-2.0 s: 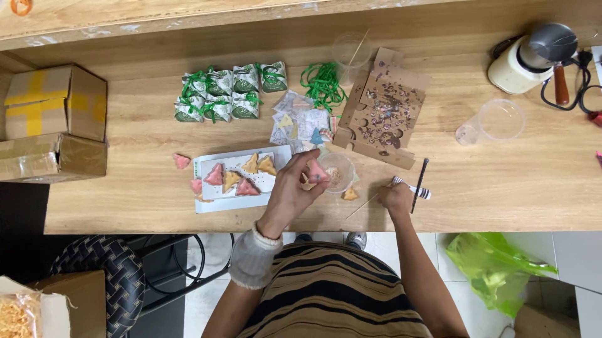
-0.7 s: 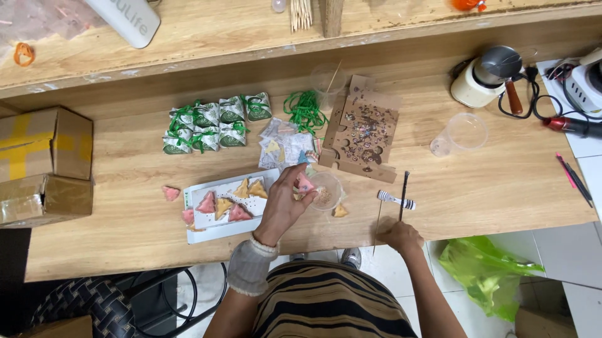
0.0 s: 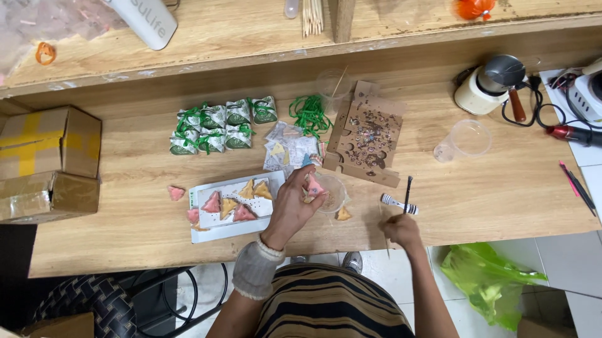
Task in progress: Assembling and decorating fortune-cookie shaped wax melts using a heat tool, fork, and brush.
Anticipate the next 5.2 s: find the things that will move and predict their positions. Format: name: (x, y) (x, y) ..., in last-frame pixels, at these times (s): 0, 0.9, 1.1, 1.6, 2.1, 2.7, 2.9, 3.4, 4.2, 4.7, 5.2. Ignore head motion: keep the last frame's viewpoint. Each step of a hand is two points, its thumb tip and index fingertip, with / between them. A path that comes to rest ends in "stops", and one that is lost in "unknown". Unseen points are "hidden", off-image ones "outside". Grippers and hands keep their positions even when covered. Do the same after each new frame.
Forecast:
pink triangular wax melt with small decal: (314, 186) (333, 182) (331, 182) (333, 181) (337, 178) (338, 180) (339, 180) (341, 178) (331, 168) stops
thin wooden skewer: (385, 231) (379, 197) (378, 206) (376, 210) (370, 194) (363, 178) (365, 178) (359, 190) (363, 175) (366, 174) (378, 172)
left hand: (325, 197)/(312, 165) (351, 199)/(334, 160) (349, 199)/(334, 162) (348, 197)/(334, 161) (351, 195)/(336, 156) (335, 188)/(334, 161) (337, 188)/(334, 162) (336, 176)/(326, 159) (330, 171)/(322, 155) (339, 175)/(335, 155) (333, 171)/(329, 146)
right hand: (380, 224)/(386, 231) (363, 187)/(360, 185) (355, 192)/(353, 190) (355, 196)/(355, 196) (365, 180)/(359, 167) (350, 182)/(347, 174) (351, 181)/(348, 174) (344, 174)/(341, 167) (338, 178)/(344, 172) (345, 171)/(348, 171) (348, 169)/(355, 163)

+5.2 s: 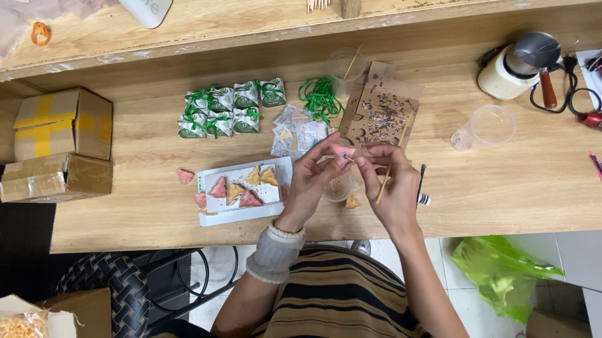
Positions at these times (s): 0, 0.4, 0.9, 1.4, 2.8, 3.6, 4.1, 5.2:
pink triangular wax melt with small decal: (342, 155) (343, 155) (338, 160) (343, 164) (349, 161) (362, 179) (374, 201) hidden
thin wooden skewer: (391, 164) (379, 170) (373, 175) (367, 168) (376, 168) (398, 189) (382, 207) (351, 172)
left hand: (342, 161)/(340, 134) (340, 161)/(333, 133) (334, 165)/(336, 149) (340, 163)/(343, 155) (352, 175)/(352, 153) (354, 179)/(363, 171) (285, 180)/(286, 174) (196, 209)/(203, 205)
right hand: (359, 160)/(366, 153) (357, 159)/(352, 157) (346, 169)/(351, 165) (349, 167)/(348, 170) (357, 175)/(356, 173) (375, 179)/(371, 173) (372, 196)/(377, 202) (334, 167)/(333, 169)

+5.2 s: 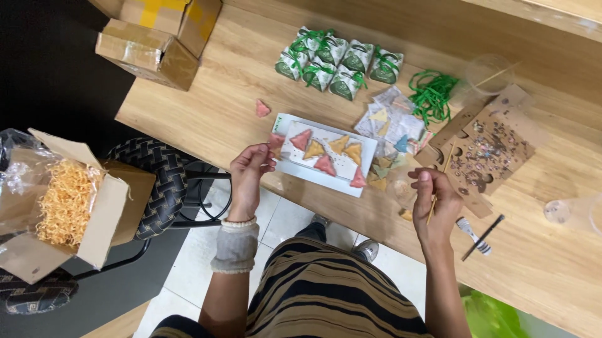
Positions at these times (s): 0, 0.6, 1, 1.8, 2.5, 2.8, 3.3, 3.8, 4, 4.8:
thin wooden skewer: (440, 184) (408, 190) (404, 192) (459, 188) (477, 194) (469, 190) (456, 188) (439, 183) (428, 180) (389, 202)
plain pink triangular wax melt: (262, 109) (262, 109) (252, 101) (418, 158) (403, 166) (309, 118) (318, 131) stops
yellow triangular wax melt: (276, 152) (276, 152) (276, 152) (276, 152) (276, 152) (276, 152) (276, 152) (276, 152) (273, 153) (327, 156)
left hand: (263, 147)/(270, 146) (258, 125)/(255, 106) (265, 110)/(257, 95) (413, 176)/(431, 140) (385, 173)/(386, 153) (307, 122)/(301, 117) (317, 133)/(314, 127) (280, 167)/(267, 139) (286, 167)/(266, 137) (332, 173)/(317, 148)
right hand: (425, 171)/(418, 172) (392, 182)/(389, 183) (389, 186)/(386, 188) (428, 173)/(423, 165) (445, 182)/(443, 168) (440, 181)/(437, 171) (427, 179)/(424, 172) (411, 176)/(409, 170) (401, 174)/(400, 169) (363, 178)/(361, 163)

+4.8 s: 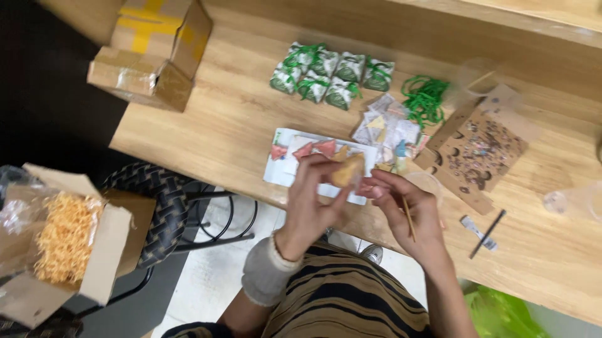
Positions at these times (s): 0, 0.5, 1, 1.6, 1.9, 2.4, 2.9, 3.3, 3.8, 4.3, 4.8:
thin wooden skewer: (407, 211) (476, 199) (492, 193) (487, 190) (491, 190) (510, 192) (488, 188) (454, 178) (453, 185) (470, 220) (495, 223)
yellow triangular wax melt: (346, 172) (443, 182) (459, 181) (455, 178) (461, 174) (477, 191) (442, 181) (266, 185) (280, 182) (282, 170) (282, 170)
left hand: (347, 186)/(332, 163) (429, 191)/(426, 170) (440, 188)/(447, 161) (438, 184)/(445, 157) (438, 181)/(440, 154) (450, 192)/(451, 173) (415, 186)/(415, 170) (258, 181)/(253, 169) (271, 177)/(266, 174) (273, 181)/(279, 188) (336, 168)/(336, 167)
right hand: (379, 189)/(375, 174) (448, 187)/(445, 180) (464, 183)/(461, 177) (459, 180)/(455, 175) (443, 194)/(458, 168) (445, 194)/(471, 180) (425, 201)/(462, 159) (413, 184)/(420, 165) (420, 187)/(420, 172) (449, 206)/(452, 198) (471, 214)/(471, 211)

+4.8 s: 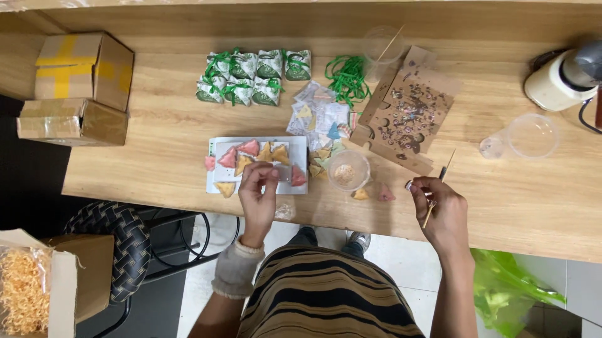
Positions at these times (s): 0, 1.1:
left hand: (276, 171)/(277, 169) (340, 127)/(349, 122)
right hand: (414, 186)/(416, 182) (406, 169)/(400, 161)

